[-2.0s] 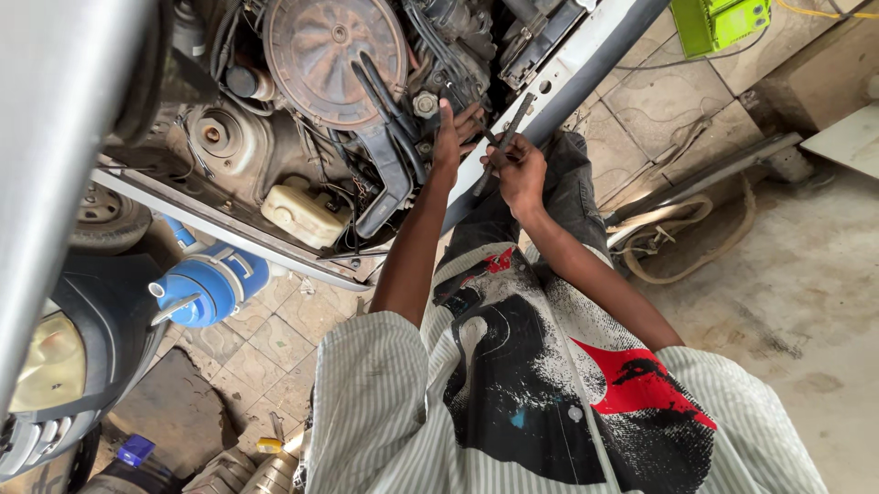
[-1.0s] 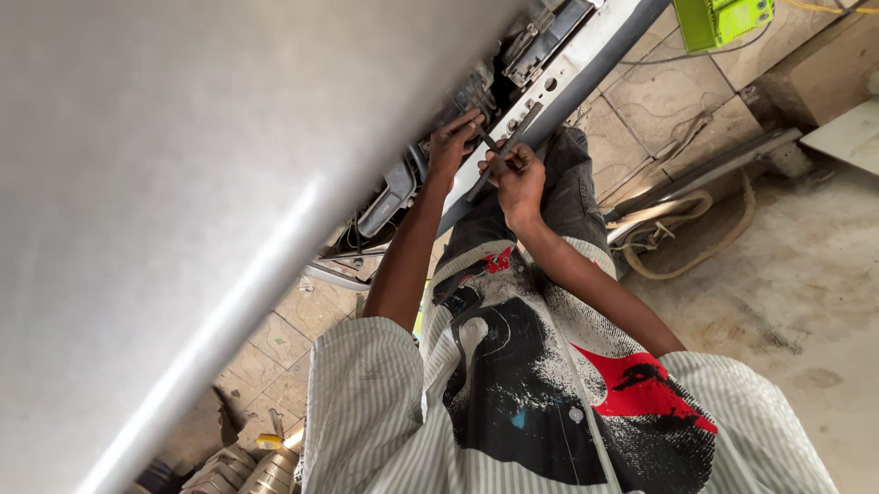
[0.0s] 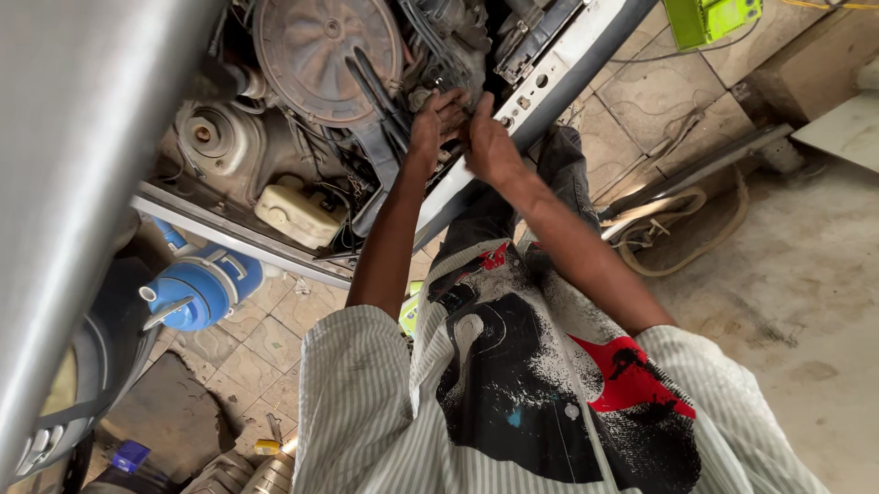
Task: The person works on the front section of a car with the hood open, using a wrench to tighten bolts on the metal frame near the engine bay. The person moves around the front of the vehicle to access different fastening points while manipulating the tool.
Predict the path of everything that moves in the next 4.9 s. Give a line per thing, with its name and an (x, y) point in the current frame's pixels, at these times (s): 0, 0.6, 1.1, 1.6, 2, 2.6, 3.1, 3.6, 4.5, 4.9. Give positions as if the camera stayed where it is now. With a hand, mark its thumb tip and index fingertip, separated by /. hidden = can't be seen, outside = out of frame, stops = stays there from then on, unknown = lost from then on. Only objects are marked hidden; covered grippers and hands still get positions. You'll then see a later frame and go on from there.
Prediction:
dark T-handle socket wrench: (464, 117) (470, 135) (480, 116) (483, 171) (478, 182) (471, 184) (463, 172) (450, 167) (467, 160) (473, 156)
left hand: (435, 75)/(470, 78) (433, 82)/(473, 77) (439, 84)/(479, 80) (464, 151)/(488, 146) (457, 165)/(475, 159) (452, 157)/(469, 154) (438, 143)/(464, 143) (424, 139)/(457, 134) (430, 134)/(469, 128) (433, 132)/(470, 126)
right hand: (470, 136)/(479, 86) (463, 153)/(485, 123) (487, 149)/(491, 113) (506, 210)/(505, 203) (492, 204)/(495, 199) (481, 199)/(483, 194) (467, 182)/(478, 173) (464, 198)/(455, 187) (481, 163)/(486, 159) (480, 171)/(490, 147)

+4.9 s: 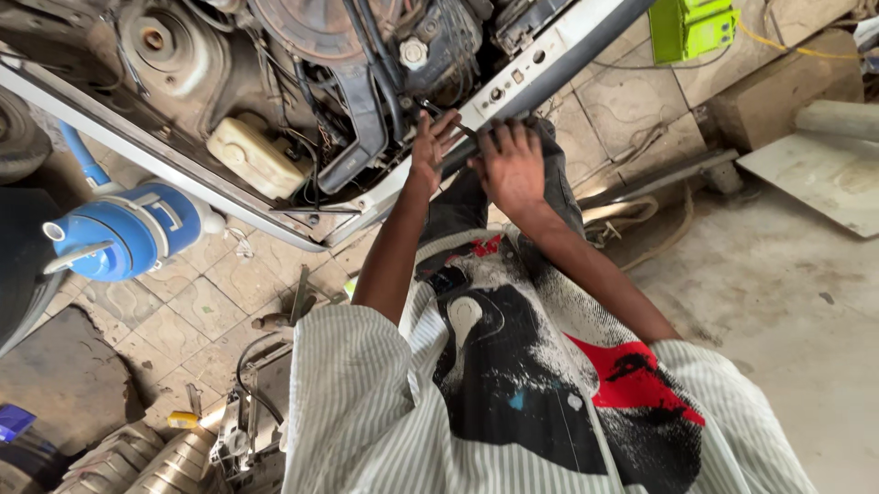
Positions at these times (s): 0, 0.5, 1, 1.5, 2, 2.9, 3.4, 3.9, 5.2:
dark T-handle socket wrench: (464, 130) (451, 150) (448, 145) (465, 148) (495, 111) (492, 112) (495, 108) (503, 106) (505, 110)
left hand: (424, 98)/(462, 100) (422, 105)/(457, 106) (447, 114)/(452, 106) (474, 129)/(475, 119) (507, 88)/(509, 71) (495, 91)/(498, 78) (500, 86)/(499, 73) (503, 77)/(509, 66) (506, 78)/(510, 65)
right hand: (472, 148)/(488, 122) (463, 136)/(468, 140) (456, 158)/(463, 145) (483, 183)/(474, 149) (510, 143)/(506, 113) (504, 151)/(509, 129) (513, 133)/(524, 98) (516, 114)/(539, 86) (527, 120)/(553, 109)

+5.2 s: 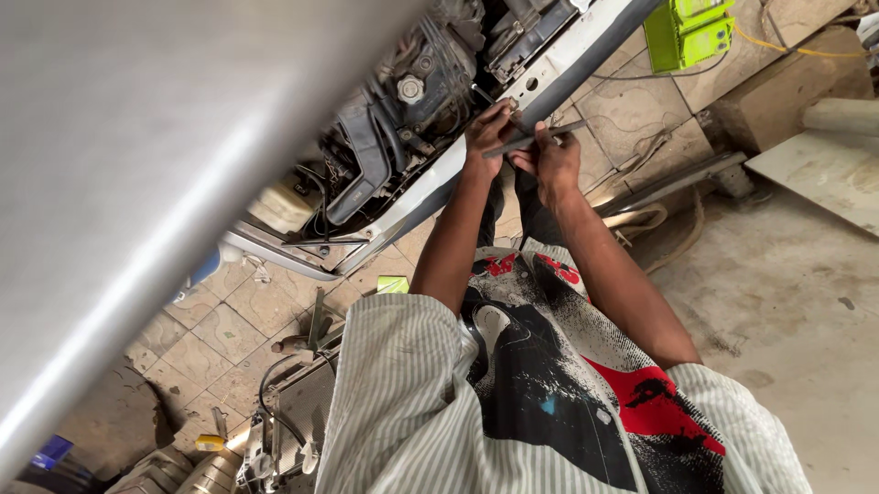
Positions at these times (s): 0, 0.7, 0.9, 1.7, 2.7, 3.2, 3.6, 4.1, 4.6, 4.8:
dark T-handle socket wrench: (514, 125) (506, 128) (510, 127) hidden hidden hidden (479, 94) (469, 110) stops
left hand: (513, 94)/(517, 81) (510, 100)/(512, 91) (514, 107)/(516, 95) (474, 85)/(476, 71) (469, 70)/(472, 58) (468, 72)/(471, 60) (465, 72)/(468, 60) (463, 64)/(463, 54) (465, 69)/(466, 60) (465, 74)/(465, 62)
right hand: (536, 134)/(562, 121) (516, 133)/(526, 124) (523, 165)/(536, 162) (494, 156)/(496, 144) (505, 170)/(511, 153) (487, 143)/(495, 118) (520, 129)/(490, 88) (478, 112)/(495, 106) (485, 114)/(499, 104) (509, 136)/(474, 111)

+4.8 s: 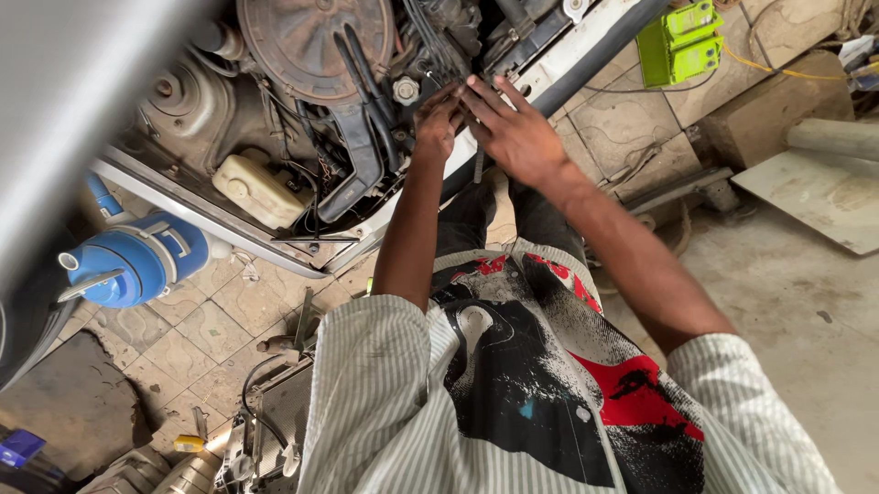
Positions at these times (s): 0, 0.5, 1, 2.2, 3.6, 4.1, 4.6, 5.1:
dark T-handle socket wrench: (468, 113) (469, 122) (464, 136) (506, 260) hidden hidden hidden hidden
left hand: (460, 77)/(461, 65) (456, 86)/(466, 68) (476, 103)/(480, 86) (500, 250)/(489, 244) (417, 386)/(412, 381) (459, 399)/(459, 393) (433, 394)/(434, 387) (449, 390)/(448, 383)
right hand: (502, 139)/(468, 113) (476, 125)/(495, 113) (485, 156)/(504, 152) (536, 250)/(539, 239) unknown

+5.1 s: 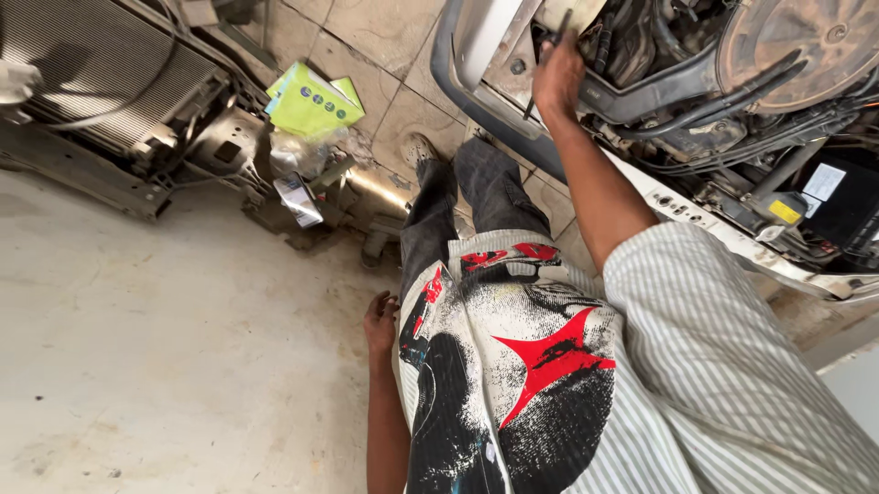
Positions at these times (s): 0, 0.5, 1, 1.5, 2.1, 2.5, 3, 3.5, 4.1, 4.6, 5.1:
long black T-handle socket wrench: (548, 65) (611, 76) (700, 229) (706, 256) (712, 282) (716, 297) (758, 344) (829, 357) (793, 364) (729, 344) (700, 317)
left hand: (395, 289)/(390, 279) (372, 270)/(369, 258) (400, 228)/(403, 221) (498, 177)/(498, 163) (620, 220)/(626, 198) (637, 247)/(646, 220) (674, 240)/(670, 225) (712, 245)/(709, 237) (676, 253)/(702, 270) (656, 247)/(676, 257) (698, 280)/(701, 275)
right hand: (550, 40)/(566, 25) (612, 13)/outside (681, 247)/(674, 245) (679, 304)/(672, 299) (725, 324)/(709, 310) (720, 350)/(707, 331) (742, 403)/(744, 389) (838, 383)/(834, 387) (865, 372)/(838, 382) (771, 352)/(769, 350) (707, 331)/(710, 325)

